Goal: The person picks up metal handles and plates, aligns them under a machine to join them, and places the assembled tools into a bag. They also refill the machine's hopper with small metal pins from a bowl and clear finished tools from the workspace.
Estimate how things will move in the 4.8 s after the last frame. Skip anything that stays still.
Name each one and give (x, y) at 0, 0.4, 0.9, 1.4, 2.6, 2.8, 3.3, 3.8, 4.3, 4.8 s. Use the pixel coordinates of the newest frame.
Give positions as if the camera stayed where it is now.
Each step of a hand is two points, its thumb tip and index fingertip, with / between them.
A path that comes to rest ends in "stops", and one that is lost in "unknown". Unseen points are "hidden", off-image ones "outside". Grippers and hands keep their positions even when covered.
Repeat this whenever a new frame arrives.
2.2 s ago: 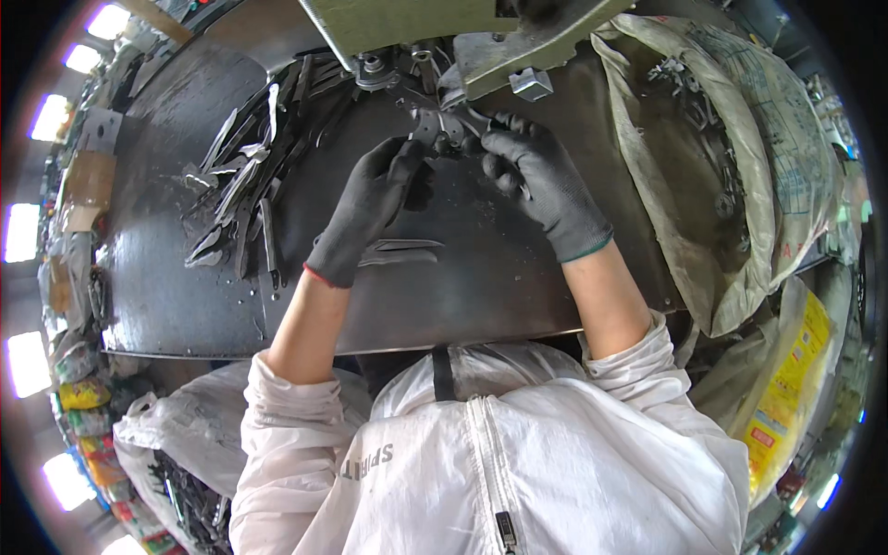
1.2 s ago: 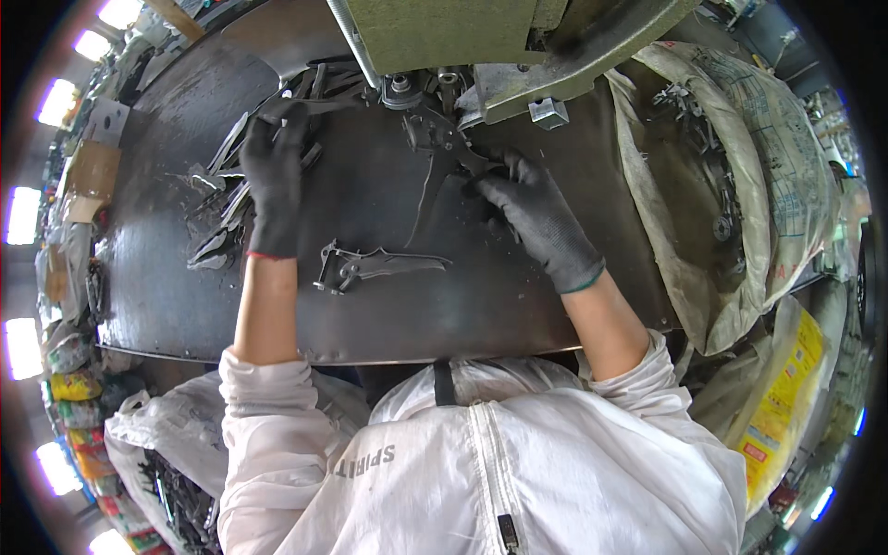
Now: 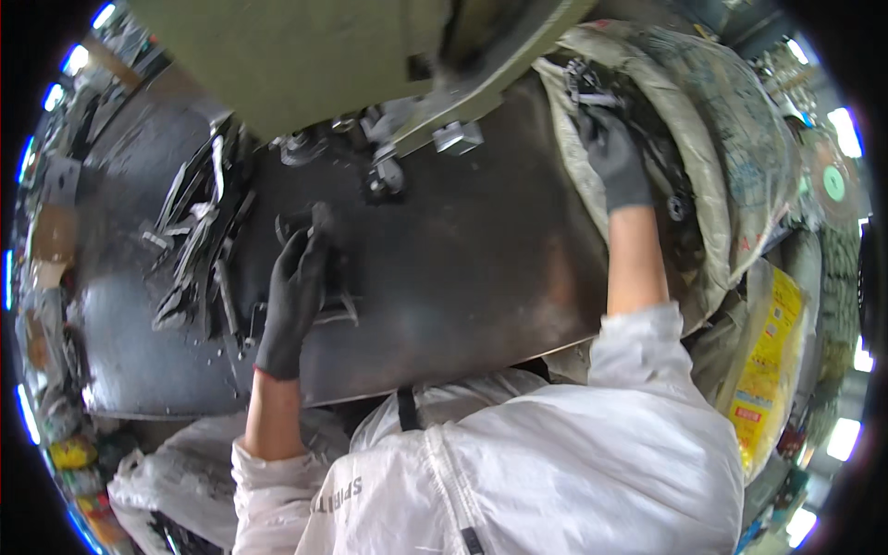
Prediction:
curved metal handle: (316, 243) (351, 207) (350, 223) (343, 228) (365, 199) (367, 199) (363, 201) (365, 229) (373, 246) (375, 232)
dark metal plier body: (591, 100) (522, 151) (459, 179) (459, 179) (427, 169) (425, 159) (392, 172) (397, 178) (388, 179) (389, 173)
curved metal handle: hidden hidden hidden hidden hidden hidden hidden hidden (213, 244) (264, 215)
left hand: (328, 228)/(340, 232) (353, 199)/(367, 205) (343, 215)/(360, 220) (342, 215)/(359, 231) (366, 187)/(381, 190) (365, 185)/(384, 188) (376, 186)/(388, 198) (256, 249)/(246, 240) (221, 276)/(223, 267) (259, 246)/(262, 213)
right hand: (592, 113)/(588, 103) (553, 153)/(531, 139) (519, 164)/(515, 165) (418, 154)/(422, 135) (439, 168)/(431, 156) (431, 166)/(425, 152) (404, 185)/(396, 166) (411, 193)/(406, 189) (412, 208)/(401, 193) (415, 202)/(409, 189)

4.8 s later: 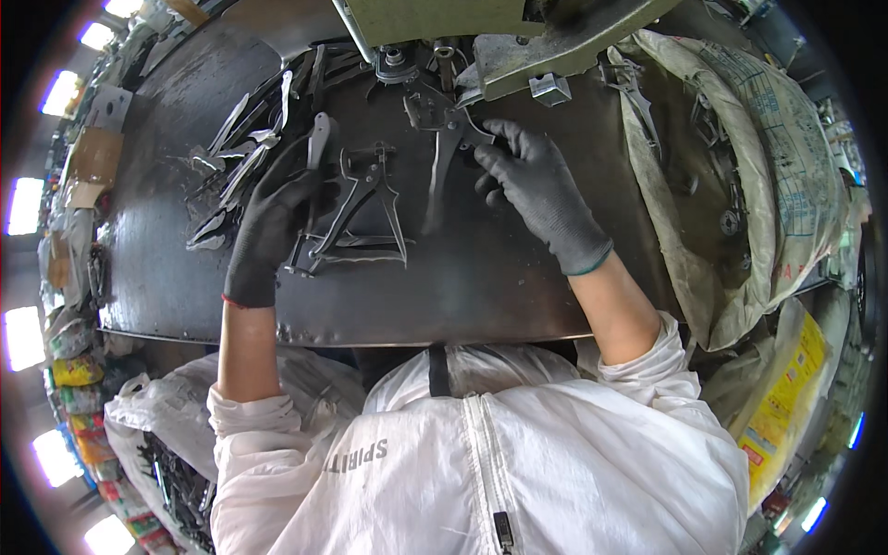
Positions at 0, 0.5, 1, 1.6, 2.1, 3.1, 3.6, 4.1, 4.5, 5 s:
curved metal handle: (440, 173) (469, 184) (425, 223) (366, 278) stops
dark metal plier body: (455, 125) (462, 134) (464, 155) (359, 247) stops
curved metal handle: (314, 160) (396, 169) (466, 160) (427, 145) (427, 150) (469, 187) (400, 246) stops
dark metal plier body: (630, 86) (630, 86) (630, 86) (541, 109) (454, 127) (473, 141) (405, 211) stops
curved metal handle: hidden hidden hidden hidden hidden hidden hidden (292, 96) (297, 98) (434, 140)
dark metal plier body: hidden hidden hidden hidden hidden hidden hidden (655, 120) (530, 121) (460, 121)
left hand: (314, 176)/(320, 147) (396, 172)/(416, 172) (464, 166)/(477, 169) (422, 145)/(436, 155) (425, 153)/(437, 148) (302, 165)/(300, 146) (316, 133)/(311, 116) (325, 120)/(329, 98) (314, 98)/(316, 90) (434, 141)/(447, 145)
right hand: (481, 152)/(474, 142) (483, 152)/(477, 152) (485, 153)/(478, 143) (537, 112)/(536, 102) (468, 139)/(467, 133) (486, 156)/(481, 151) (682, 137)/(663, 114) (670, 138)/(669, 121) (554, 135)/(545, 123) (468, 131)/(467, 125)

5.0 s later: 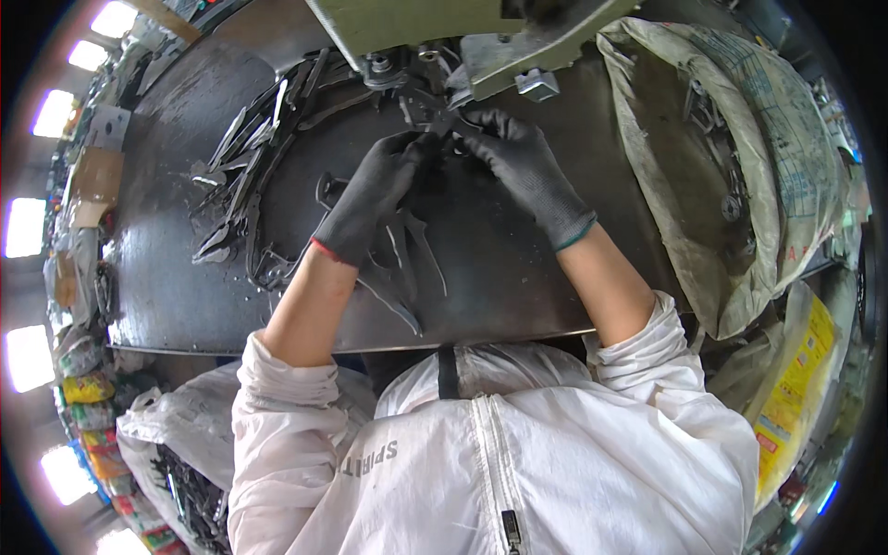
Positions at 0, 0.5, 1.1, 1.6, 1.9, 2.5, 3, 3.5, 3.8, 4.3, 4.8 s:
curved metal handle: (430, 142) (431, 171) (432, 184) (454, 190) hidden hidden hidden hidden hidden hidden hidden
dark metal plier body: (455, 122) (463, 131) (445, 125) (449, 138) (459, 152) hidden hidden hidden hidden hidden hidden
curved metal handle: hidden hidden (213, 220) (379, 177) (473, 143) (385, 180) (377, 177) (375, 185) (432, 141) (420, 146) (395, 185)
dark metal plier body: hidden hidden hidden hidden hidden hidden (700, 94) (666, 122) (537, 111) (440, 118) (417, 133)
tangled bunch of plier bodies: hidden hidden hidden hidden hidden (701, 107) (665, 101) (644, 112) (652, 125) stops
left hand: (430, 143)/(443, 146) (258, 218)/(243, 221) (232, 227)/(222, 224) (378, 181)/(391, 190) (457, 158)/(470, 164) (381, 188)/(380, 201) (374, 185)/(374, 192) (379, 178)/(381, 184) (411, 147)/(431, 154) (424, 132)/(442, 144) (387, 149)/(388, 152)
right hand: (463, 131)/(462, 125) (473, 142)/(472, 135) (472, 148)/(466, 143) (478, 159)/(471, 151) (471, 153)/(453, 156) (688, 28)/(698, 22) (695, 124)/(701, 91) (647, 157)/(643, 129) (530, 119)/(519, 115) (465, 134)/(458, 123) (469, 148)/(470, 135)

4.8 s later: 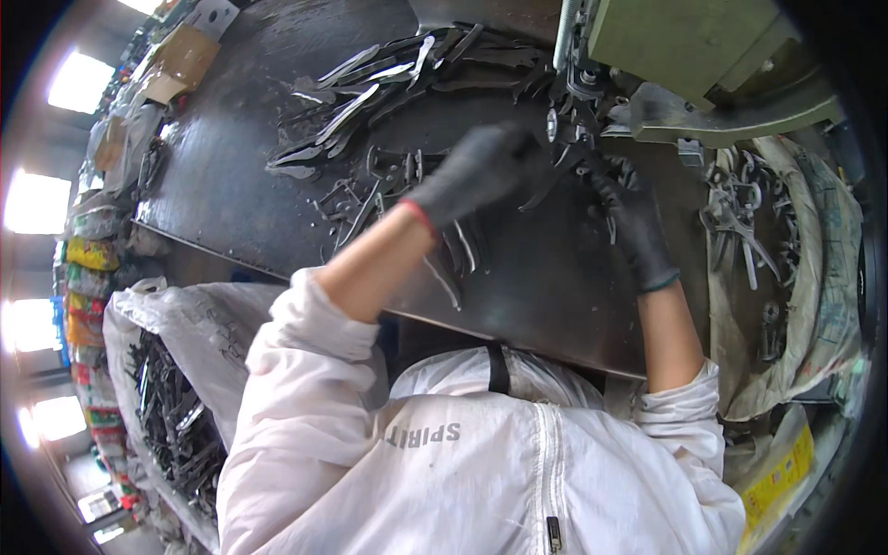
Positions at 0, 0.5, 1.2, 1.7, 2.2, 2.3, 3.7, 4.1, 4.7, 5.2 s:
curved metal handle: (551, 180) (565, 188) (487, 217) (487, 217) (487, 217) (487, 217) hidden hidden hidden hidden
dark metal plier body: (586, 146) (596, 142) (509, 190) (509, 190) (509, 190) (509, 190) hidden hidden hidden hidden
curved metal handle: hidden (285, 160) (560, 173) (536, 152) (539, 183) (543, 182) (457, 219) stops
dark metal plier body: hidden hidden hidden (656, 164) (593, 148) (595, 146) (509, 203) stops
curved metal handle: hidden hidden hidden hidden hidden hidden (375, 114) (571, 211) (569, 153) (558, 185)
metal plier body with disc: hidden hidden hidden hidden hidden hidden hidden (771, 210) (624, 153) (603, 153)
left hand: (526, 143)/(520, 146) (288, 181)/(291, 169) (592, 213)/(589, 206) (566, 154)/(568, 163) (525, 144)/(528, 141) (462, 110)/(462, 103) (369, 117)/(392, 110) (587, 219)/(586, 226) (568, 152)/(573, 158) (436, 103)/(439, 90)
right hand: (593, 174)/(595, 163) (594, 175)/(589, 165) (664, 210)/(671, 187) (641, 166)/(630, 159) (594, 172)/(588, 167) (596, 172)/(590, 166) (773, 219)/(772, 190) (752, 218)/(748, 198) (608, 168)/(602, 159) (596, 178)/(597, 167)

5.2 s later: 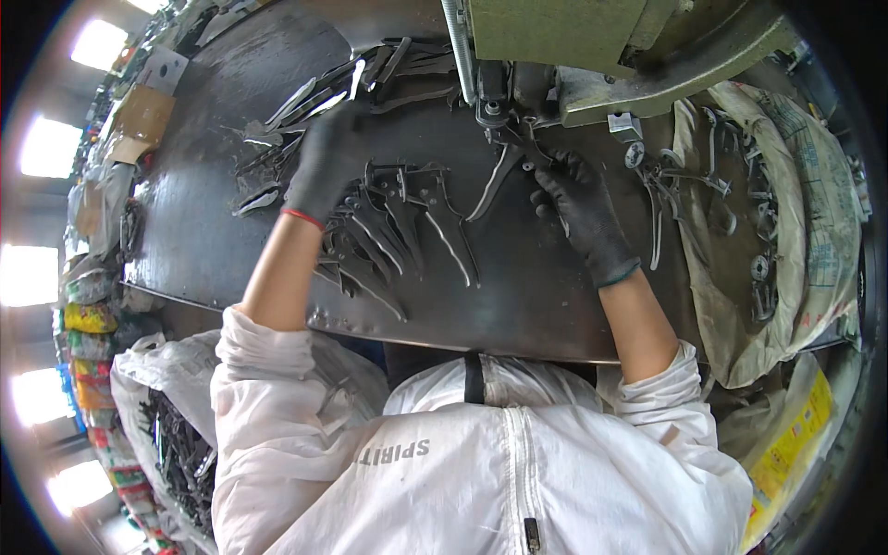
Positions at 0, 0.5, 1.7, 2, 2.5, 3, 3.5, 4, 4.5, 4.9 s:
curved metal handle: (493, 187) (507, 203) (418, 268) (418, 268) (418, 268) (418, 268) hidden hidden hidden hidden
metal plier body with disc: (527, 146) (513, 144) (425, 235) stops
curved metal handle: hidden (277, 150) (477, 155) (488, 155) (489, 184) (481, 197) (470, 185) (422, 253) stops
dark metal plier body: hidden hidden (604, 142) (528, 143) (522, 147) (499, 139) (514, 147) (446, 221) stops
curved metal handle: hidden hidden hidden hidden hidden (251, 139) (446, 181) (450, 161) (491, 148) (486, 183)
dark metal plier body: hidden hidden hidden hidden hidden hidden hidden (686, 195) (520, 135) (523, 145)
left hand: (364, 130)/(365, 116) (302, 158)/(297, 148) (478, 159)/(487, 167) (489, 154)/(499, 162) (390, 138)/(387, 125) (267, 152)/(258, 144) (439, 200)/(434, 174) (457, 159)/(458, 172) (492, 150)/(504, 156) (378, 109)/(381, 95)
right hand: (534, 170)/(535, 157) (532, 178)/(530, 168) (621, 145)/(621, 133) (539, 157)/(532, 155) (536, 170)/(536, 160) (528, 171)/(525, 170) (531, 185)/(526, 175) (684, 183)/(683, 173) (535, 164)/(530, 149) (529, 173)/(527, 161)

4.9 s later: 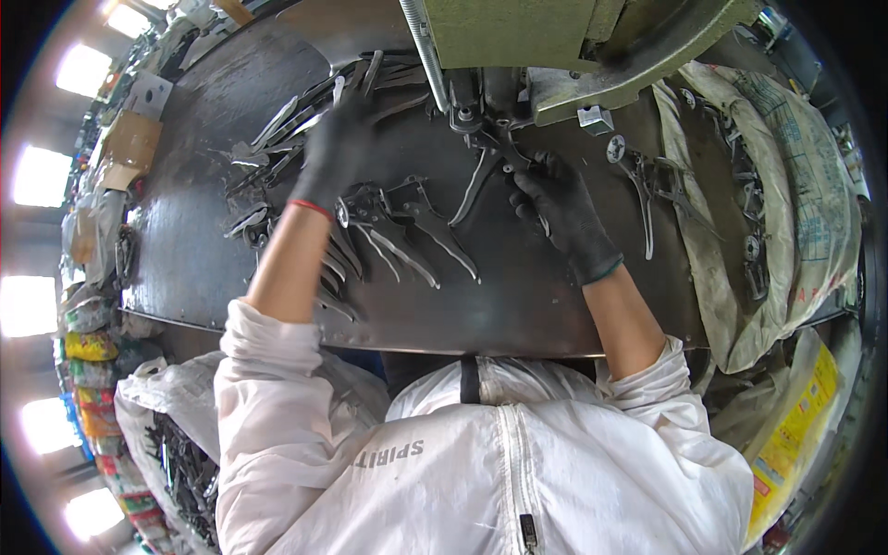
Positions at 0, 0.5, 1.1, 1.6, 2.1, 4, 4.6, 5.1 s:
curved metal handle: (472, 187) (497, 203) hidden hidden hidden hidden hidden hidden
dark metal plier body: (506, 147) (514, 151) (468, 239) stops
curved metal handle: hidden (290, 101) (494, 178) (468, 162) (472, 159) (347, 230) stops
metal plier body: (673, 191) (673, 191) (673, 191) (569, 136) (503, 140) (379, 202) stops
metal plier body with disc: (635, 173) (635, 173) (635, 173) (594, 188) (607, 195) (660, 190) (513, 145) (505, 153)
curved metal handle: hidden hidden hidden hidden hidden (438, 171) (472, 155) (463, 188)
left hand: (362, 122)/(365, 107) (303, 101)/(309, 99) (493, 215)/(492, 204) (469, 164)/(479, 173) (481, 149)/(490, 162) (448, 179)/(449, 187) (474, 153)/(485, 161) (333, 152)/(331, 146)
right hand: (512, 175)/(510, 163) (523, 188)/(519, 176) (598, 208)/(582, 174) (589, 143)/(582, 137) (514, 162)/(515, 150) (672, 198)/(684, 177) (511, 151)/(505, 149) (510, 161)/(507, 162)

